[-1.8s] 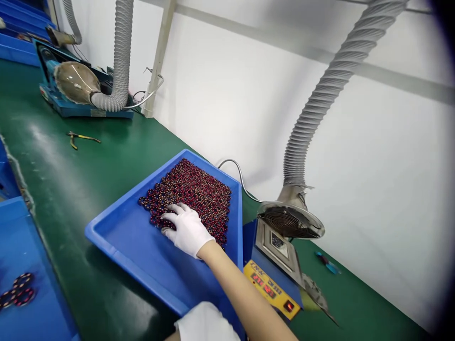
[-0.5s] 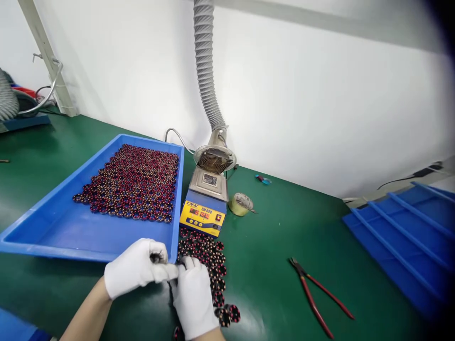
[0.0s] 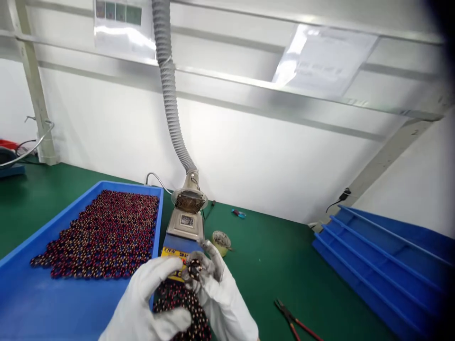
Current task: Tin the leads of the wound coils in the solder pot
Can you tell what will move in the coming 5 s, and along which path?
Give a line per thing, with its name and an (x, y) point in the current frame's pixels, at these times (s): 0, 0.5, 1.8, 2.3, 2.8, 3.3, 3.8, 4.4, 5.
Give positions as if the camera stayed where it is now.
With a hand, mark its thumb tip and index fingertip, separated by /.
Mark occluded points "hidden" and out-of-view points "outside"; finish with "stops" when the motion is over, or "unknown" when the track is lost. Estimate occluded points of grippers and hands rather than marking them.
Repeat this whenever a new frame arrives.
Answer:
red and copper wound toroidal coil: (194, 269) (195, 265) hidden (192, 257) (189, 262) (187, 265) (187, 266) (193, 257) (190, 262)
small dark metal scraper tool: hidden hidden (173, 258) (178, 266) (148, 245) (146, 246) (147, 248) (151, 253) (168, 253)
left hand: (178, 303)/(177, 267) (193, 268)/(201, 255) (184, 259)/(188, 251) (185, 267)/(194, 243) (169, 247)/(173, 246) (167, 252)/(170, 249) (164, 256)/(168, 251) (174, 250)/(179, 240) (183, 253)/(185, 244)
right hand: (198, 273)/(198, 251) (201, 267)/(199, 260) (191, 261)/(188, 248) (203, 253)/(197, 249) (195, 260)/(188, 250) (196, 264)/(186, 252) (194, 262)/(184, 253) (188, 262)/(198, 255) (186, 271)/(194, 268)

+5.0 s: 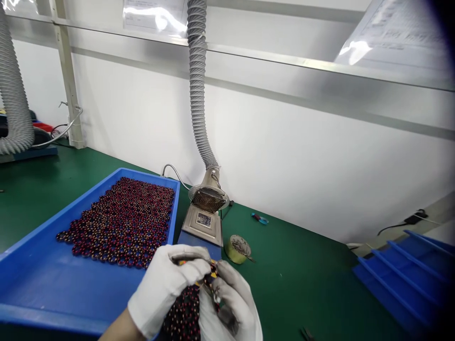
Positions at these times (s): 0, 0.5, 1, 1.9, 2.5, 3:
red and copper wound toroidal coil: (211, 276) (205, 282) (202, 278) (204, 275) (209, 278) (208, 276)
small dark metal scraper tool: (185, 260) (181, 257) (181, 254) (170, 244) (174, 252) (172, 252)
left hand: (204, 263)/(206, 252) (206, 261)/(206, 249) (204, 262)/(205, 248) (186, 240)/(192, 232) (191, 253)/(197, 242) (189, 246)/(194, 234)
right hand: (205, 285)/(217, 286) (198, 285)/(208, 288) (197, 284)/(207, 288) (197, 279)/(210, 283) (201, 286)/(216, 285) (201, 283)/(213, 280)

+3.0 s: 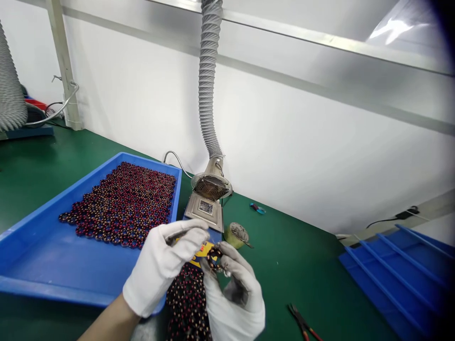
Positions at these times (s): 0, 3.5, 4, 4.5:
red and copper wound toroidal coil: (215, 259) (209, 205) (220, 198) (211, 205)
right hand: (207, 265)/(221, 263) (217, 204)/(210, 203) (222, 199)/(215, 195) (207, 206)/(209, 203)

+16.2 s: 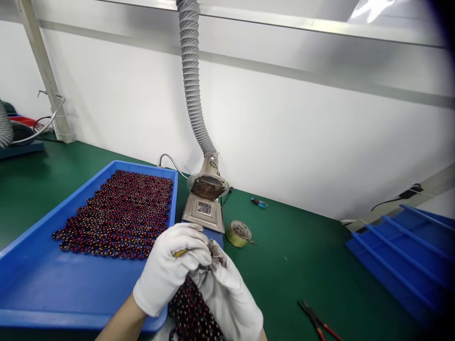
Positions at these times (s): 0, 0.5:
left hand: (207, 257)/(209, 255) (196, 251)/(201, 244)

